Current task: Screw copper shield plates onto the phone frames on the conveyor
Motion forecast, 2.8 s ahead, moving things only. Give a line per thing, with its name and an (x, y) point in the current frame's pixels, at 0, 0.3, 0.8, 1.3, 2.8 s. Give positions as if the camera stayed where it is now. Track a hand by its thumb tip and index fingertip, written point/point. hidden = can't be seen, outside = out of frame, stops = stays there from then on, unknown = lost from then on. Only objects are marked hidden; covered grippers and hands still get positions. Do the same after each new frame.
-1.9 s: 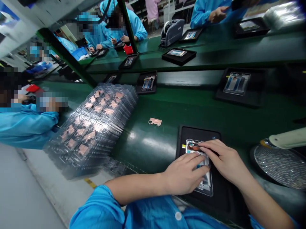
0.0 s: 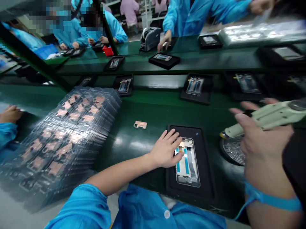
pale green electric screwdriver: (289, 128) (293, 127) (287, 129) (229, 134) (206, 133)
left hand: (183, 153)/(182, 139) (187, 150)/(187, 138) (186, 150)/(187, 139) (195, 163)/(197, 148) (182, 160)/(174, 157)

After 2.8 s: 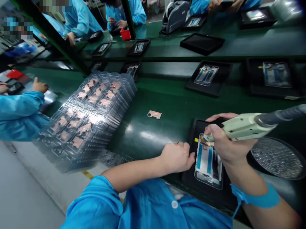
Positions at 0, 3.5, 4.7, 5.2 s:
pale green electric screwdriver: (239, 127) outside stops
black tray with phone frame: (207, 77) (205, 163) stops
copper shield plate: (154, 114) (203, 138) (207, 151) (204, 149)
left hand: (194, 154)/(185, 150) (199, 140)/(198, 136) (202, 166)/(199, 166) (201, 169)/(201, 163)
right hand: (209, 125)/(217, 118) (206, 146)/(201, 137) (217, 154)/(210, 150) (215, 155)/(205, 148)

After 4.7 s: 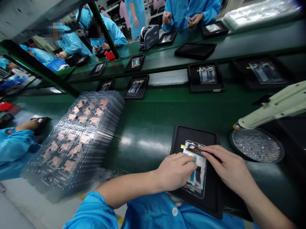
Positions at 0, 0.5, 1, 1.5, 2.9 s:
pale green electric screwdriver: (277, 107) (277, 107) (277, 107) (299, 105) hidden
copper shield plate: (196, 150) (194, 149) (195, 148) (199, 141) (199, 141)
left hand: (195, 167)/(194, 167) (194, 170)/(195, 163) (199, 154)/(196, 144) (190, 146)/(195, 139) (203, 160)/(204, 143)
right hand: (205, 152)/(200, 149) (204, 153)/(195, 148) (211, 161)/(200, 147) (247, 107)/(255, 104) unknown

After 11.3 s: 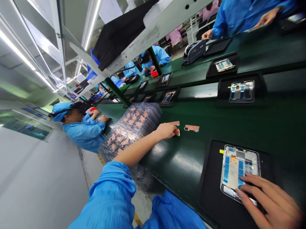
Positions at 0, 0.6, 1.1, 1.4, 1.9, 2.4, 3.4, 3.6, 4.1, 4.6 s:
black tray with phone frame: hidden (236, 178) (239, 179) (238, 184) (230, 197) (239, 182) stops
copper shield plate: hidden hidden (267, 164) (280, 156) (255, 155) (229, 169) (225, 169) (224, 169) (242, 162) (242, 162)
left hand: (175, 134)/(173, 135) (204, 166)/(204, 157) (240, 165)/(234, 155) (244, 177)/(238, 163) (249, 190)/(243, 181) (234, 198)/(237, 201) (242, 210)/(243, 191) (242, 209)/(244, 190) (235, 174)/(240, 162) (235, 164)/(246, 154)

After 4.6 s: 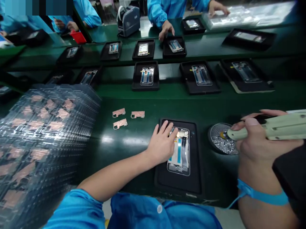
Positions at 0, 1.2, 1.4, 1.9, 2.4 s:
pale green electric screwdriver: (275, 127) (194, 133) (183, 133) (179, 132) (193, 136)
left hand: (171, 140)/(176, 130) (189, 158)/(189, 142) (188, 158)/(190, 141) (188, 157)/(189, 142) (179, 163)/(182, 147)
right hand: (242, 119)/(259, 115) (200, 128)/(212, 117) (189, 128)/(198, 116) (187, 127)/(196, 117) (181, 128)/(190, 120)

